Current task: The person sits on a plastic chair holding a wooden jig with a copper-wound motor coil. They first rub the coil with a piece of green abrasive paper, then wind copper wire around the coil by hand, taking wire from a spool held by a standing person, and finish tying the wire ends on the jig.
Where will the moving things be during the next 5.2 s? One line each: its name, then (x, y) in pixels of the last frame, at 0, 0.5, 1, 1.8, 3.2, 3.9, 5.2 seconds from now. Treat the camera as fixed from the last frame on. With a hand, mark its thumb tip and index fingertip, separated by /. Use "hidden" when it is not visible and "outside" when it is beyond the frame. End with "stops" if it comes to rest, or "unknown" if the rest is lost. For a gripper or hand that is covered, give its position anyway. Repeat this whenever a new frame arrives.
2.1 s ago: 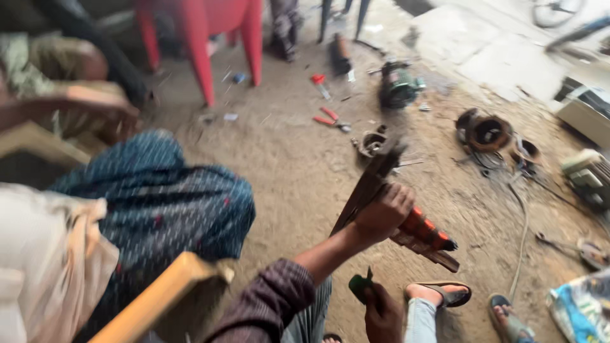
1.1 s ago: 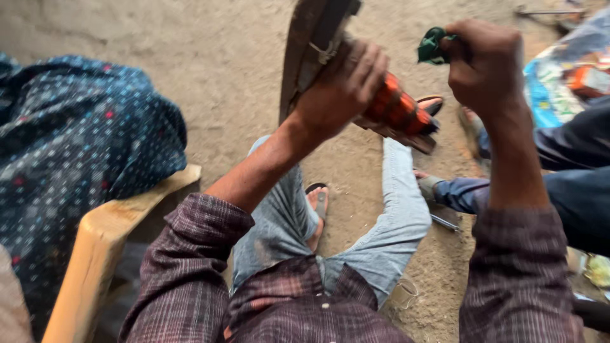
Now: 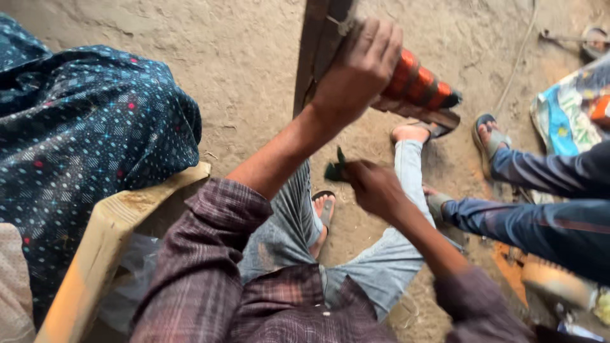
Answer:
wooden winding jig with copper coil: (338, 52) (342, 50) (334, 39) (347, 62) (355, 63) (342, 59) (329, 34)
green abrasive paper piece: (336, 170) (349, 171) (337, 154) (471, 35) (451, 111) (443, 45) (332, 159)
left hand: (385, 64)/(396, 28) (383, 79)/(398, 43) (375, 77)/(389, 40) (385, 91)/(402, 61) (392, 88)/(405, 52) (372, 102)/(396, 60) (379, 74)/(390, 38)
right hand: (364, 167)/(355, 160) (374, 173)/(363, 165) (360, 147)/(347, 139) (473, 68)/(449, 52) (440, 114)/(426, 107) (444, 55)/(435, 49) (353, 163)/(346, 157)

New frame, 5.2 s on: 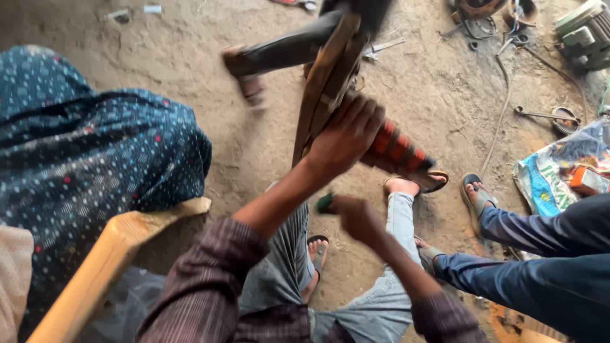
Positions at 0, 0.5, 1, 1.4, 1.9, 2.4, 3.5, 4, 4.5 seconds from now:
wooden winding jig with copper coil: (329, 100) (335, 94) (337, 106) (343, 123) (345, 122) (336, 112) (336, 98) (331, 113) (346, 75)
green abrasive paper piece: (326, 203) (338, 186) (341, 191) (406, 134) (409, 131) (402, 132) (346, 183) (371, 208) (409, 245)
left hand: (369, 133)/(378, 107) (370, 129)/(381, 102) (369, 143)/(384, 118) (371, 157)/(387, 133) (368, 163)/(386, 138) (364, 153)/(381, 127) (361, 141)/(382, 115) (362, 155)/(389, 142) (366, 115)/(396, 96)
right hand: (346, 208)/(339, 203) (356, 192)/(348, 183) (356, 186)/(352, 179) (419, 139)/(406, 130) (405, 148)/(407, 130) (404, 146)/(398, 127) (354, 184)/(355, 180) unknown

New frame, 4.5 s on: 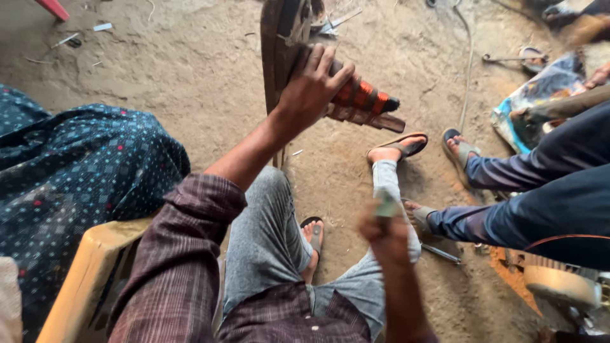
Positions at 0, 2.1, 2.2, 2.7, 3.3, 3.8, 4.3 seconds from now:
wooden winding jig with copper coil: (297, 52) (363, 255) (367, 268) (351, 266) (333, 274) (350, 281) (349, 284)
green abrasive paper piece: (384, 206) (487, 293) (488, 298) (493, 272) (422, 318) outside hidden
left hand: (326, 89)/(350, 65) (353, 213)/(349, 195) (359, 234)/(358, 208) (328, 231)/(323, 204) (286, 266)/(294, 230) (319, 251)/(321, 241) (306, 255)/(313, 251)
right hand: (390, 200)/(384, 200) (491, 301)/(493, 296) (492, 309)/(493, 299) (499, 279)/(506, 269) (430, 325)/(422, 318) outside outside

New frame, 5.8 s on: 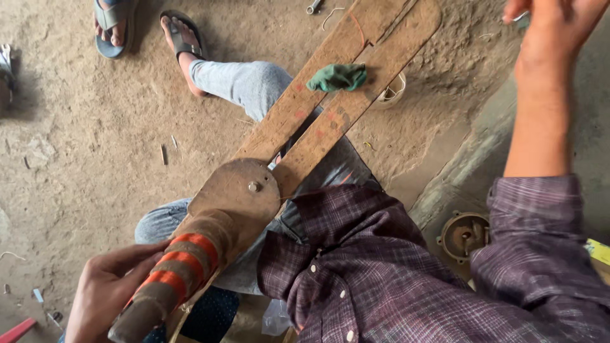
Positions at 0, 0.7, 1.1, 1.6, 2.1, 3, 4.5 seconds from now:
wooden winding jig with copper coil: (238, 200) (239, 204) (240, 194) (236, 204) (236, 196) (247, 142) hidden
white tying string: hidden hidden (536, 58) (382, 85) (203, 158) hidden (177, 137)
left hand: (158, 258)/(166, 247) (152, 270)/(162, 253) (156, 256)/(164, 246) (182, 228)/(183, 216) (192, 212)/(195, 202) (209, 172)/(211, 172) unknown
right hand: outside (410, 63)/(410, 59) outside (281, 79)/(260, 85) (188, 149)/(181, 155) (171, 142)/(162, 151) (173, 45)/(151, 56)

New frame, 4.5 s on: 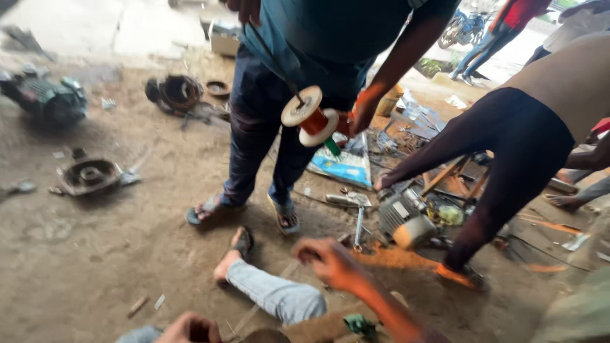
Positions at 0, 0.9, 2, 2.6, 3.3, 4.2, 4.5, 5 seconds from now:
wooden winding jig with copper coil: hidden (278, 331) outside outside outside outside outside outside
white tying string: (262, 300) (218, 301) (203, 286) outside outside (330, 337) outside outside
right hand: (308, 258)/(295, 255) (231, 226)/(225, 224) (193, 279)/(187, 275) outside (284, 294)/(291, 296) outside (245, 332)/(250, 331) outside/(256, 326)

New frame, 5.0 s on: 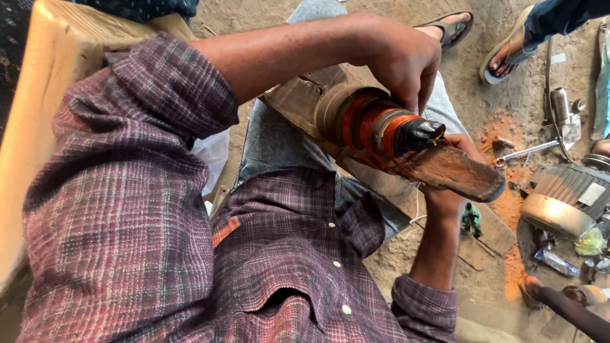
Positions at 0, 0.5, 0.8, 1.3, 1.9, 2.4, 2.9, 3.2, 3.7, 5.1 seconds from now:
wooden winding jig with copper coil: (386, 138) (383, 137) (382, 138) (376, 142) (370, 120) (367, 123) (360, 118) (364, 135) (353, 109) (358, 168)
white tying string: (417, 214) (412, 211) (410, 210) hidden hidden (403, 189) (410, 166) (405, 174) hidden (443, 246)
left hand: (410, 118)/(417, 111) (414, 114)/(418, 105) (412, 97)/(410, 89) (347, 134)/(366, 100) (343, 111)/(365, 84) (398, 83)/(397, 74) (388, 76)/(390, 69) (372, 89)/(379, 89) (377, 72)/(389, 85) (349, 178)/(346, 179)
right hand: (419, 151)/(436, 142) (414, 160)/(444, 141) (422, 157)/(444, 144) (421, 156)/(430, 148) (412, 119)/(414, 111) (424, 127)/(424, 123) (431, 142)/(426, 142) (421, 164)/(415, 166) (457, 165)/(454, 162) (390, 153)/(382, 134)

